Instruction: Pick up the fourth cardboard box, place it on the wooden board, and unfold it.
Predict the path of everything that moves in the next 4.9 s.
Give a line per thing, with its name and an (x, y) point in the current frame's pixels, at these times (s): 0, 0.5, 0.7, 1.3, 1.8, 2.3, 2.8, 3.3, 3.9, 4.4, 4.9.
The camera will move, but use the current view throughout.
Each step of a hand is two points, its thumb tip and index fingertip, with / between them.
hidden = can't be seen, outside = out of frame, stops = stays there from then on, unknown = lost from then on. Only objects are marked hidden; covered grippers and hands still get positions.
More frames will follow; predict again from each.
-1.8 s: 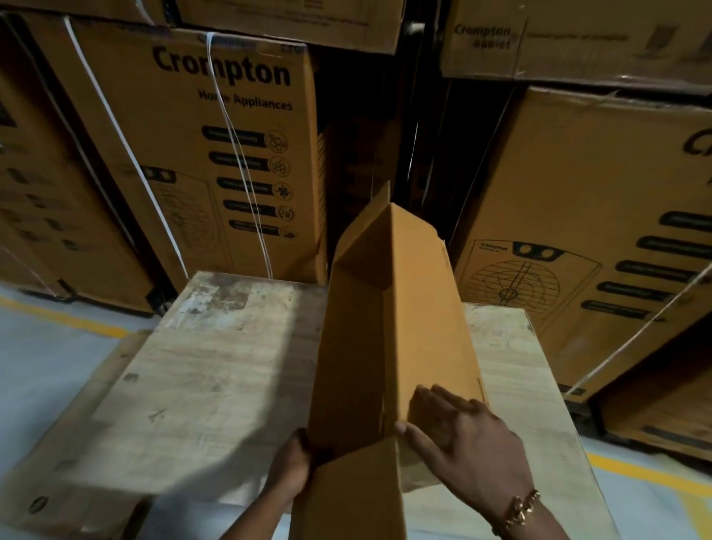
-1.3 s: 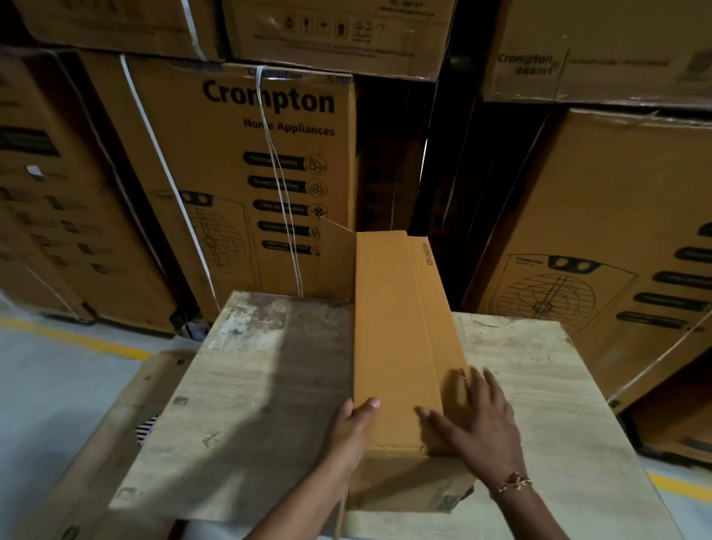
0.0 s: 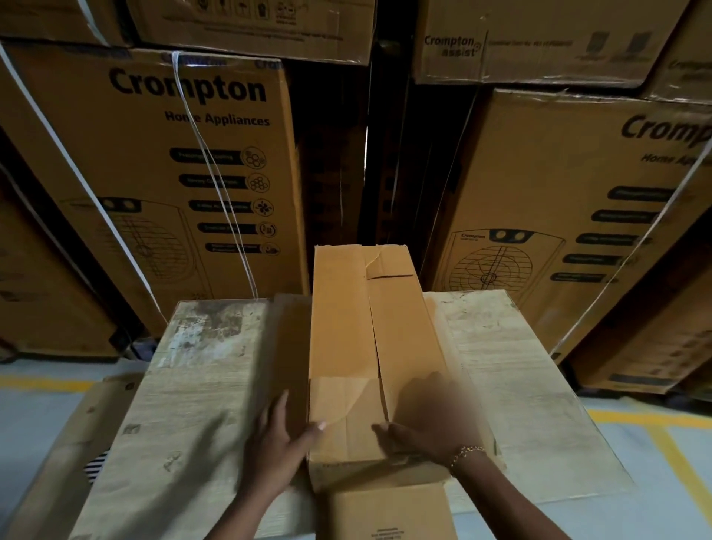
brown Crompton cardboard box: (373, 362) (375, 359) (374, 357) (385, 363) (388, 372) (385, 370) (379, 355) (384, 353) (373, 350) (362, 351) (332, 333)
left hand: (328, 419)/(285, 390) (367, 448)/(361, 373) (367, 448)/(368, 374) (368, 431)/(371, 369) outside/(394, 525) (389, 489)/(337, 402) (378, 429)/(326, 384) (395, 428)/(347, 364) (316, 401)/(311, 414) (290, 386)/(288, 393) (319, 390)/(322, 391)
right hand: (385, 422)/(420, 376) (379, 415)/(418, 368) (384, 402)/(418, 373) (441, 370)/(443, 379) (415, 393)/(421, 393) (420, 454)/(427, 407) (383, 423)/(416, 378) (440, 375)/(439, 390) (465, 368)/(457, 380) (438, 400)/(431, 398) (404, 387)/(391, 398)

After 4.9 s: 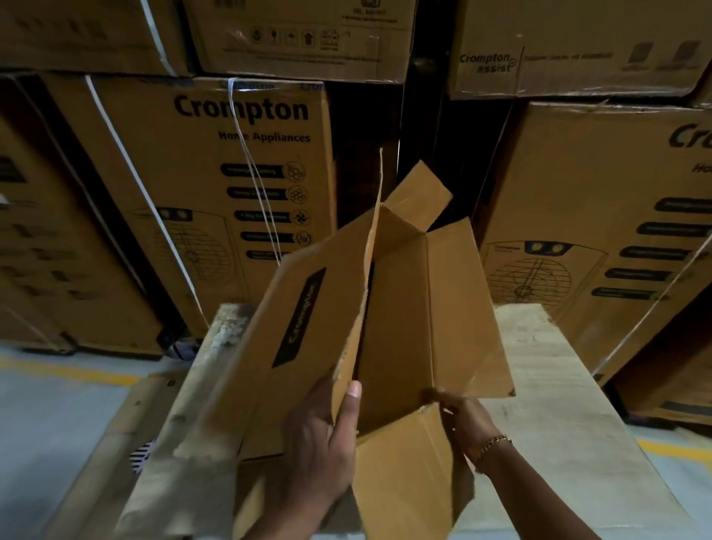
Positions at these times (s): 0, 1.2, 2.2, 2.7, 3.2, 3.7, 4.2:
brown Crompton cardboard box: (367, 334) (421, 432) (421, 457) (418, 446) (423, 473) (238, 478) outside
left hand: (358, 382)/(360, 385) (340, 526)/(356, 471) outside (316, 538)/outside (307, 537)/outside outside outside
right hand: (436, 393)/(423, 403) outside/(479, 484) outside outside outside (409, 522)/outside outside

